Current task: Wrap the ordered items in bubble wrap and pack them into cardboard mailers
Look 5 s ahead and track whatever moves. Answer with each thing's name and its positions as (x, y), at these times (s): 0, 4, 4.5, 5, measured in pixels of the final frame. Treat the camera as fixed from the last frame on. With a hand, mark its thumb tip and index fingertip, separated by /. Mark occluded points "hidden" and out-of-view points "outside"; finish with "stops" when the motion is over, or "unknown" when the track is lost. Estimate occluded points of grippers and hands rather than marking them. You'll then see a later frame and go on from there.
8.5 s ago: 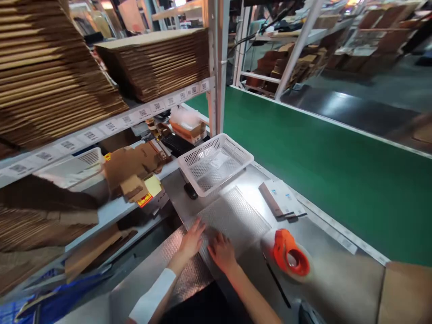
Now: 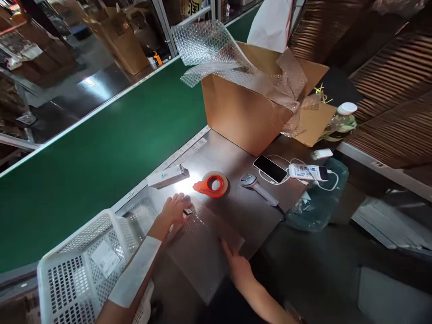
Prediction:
white product box with black end: (177, 222) (110, 292) stops
white product box with blue logo: (168, 177) (168, 177) (162, 179) (167, 217)
small bubble wrap sheet: (203, 252) (191, 265) (179, 246) (179, 246)
left hand: (185, 223)/(191, 205) (209, 259)/(200, 253) (217, 238)/(204, 229) (214, 238)/(204, 230)
right hand: (236, 264)/(222, 241) (185, 240)/(172, 229) (155, 184)/(160, 179) (169, 215)/(167, 214)

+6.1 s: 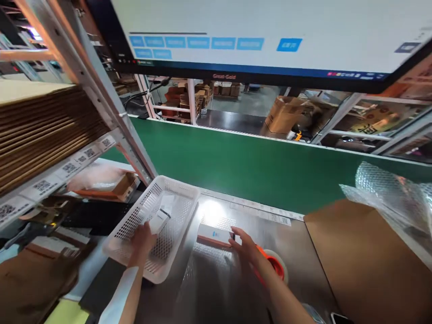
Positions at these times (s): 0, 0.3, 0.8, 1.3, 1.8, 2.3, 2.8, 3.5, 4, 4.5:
white product box with black end: (157, 221) (175, 222) (211, 258) (212, 251) (207, 250) (204, 248) (213, 253) (219, 256) (217, 257) (220, 262)
small bubble wrap sheet: (211, 274) (211, 274) (211, 274) (211, 274) (211, 274) (211, 274) (211, 274) (215, 270) (217, 268) (215, 274)
left hand: (152, 234)/(146, 223) (170, 232)/(166, 220) (197, 243)/(191, 235) (197, 241)/(193, 232) (196, 248)/(184, 237) (200, 249)/(194, 237) (201, 250)/(196, 234) (214, 256)/(221, 240) (216, 257)/(219, 235) (206, 260)/(217, 243)
right hand: (234, 241)/(231, 230) (239, 249)/(234, 232) (228, 274)/(221, 253) (225, 264)/(229, 239) (215, 265)/(220, 231) (214, 261)/(213, 229) unknown

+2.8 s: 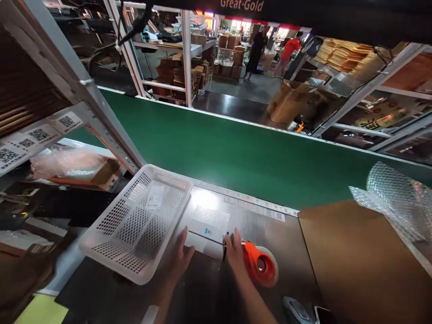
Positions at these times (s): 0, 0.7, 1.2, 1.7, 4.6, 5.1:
white product box with black end: (205, 247) (210, 249) (208, 251) (211, 256) (187, 289) (188, 286)
white product box with blue logo: (207, 232) (210, 233) (211, 237) (207, 235) (186, 269) (185, 271)
small bubble wrap sheet: (203, 270) (206, 266) (208, 265) (206, 269) (170, 312) (165, 322)
left hand: (192, 244)/(188, 227) (205, 249)/(214, 233) (207, 251)/(211, 228) (197, 253)/(209, 237) unknown

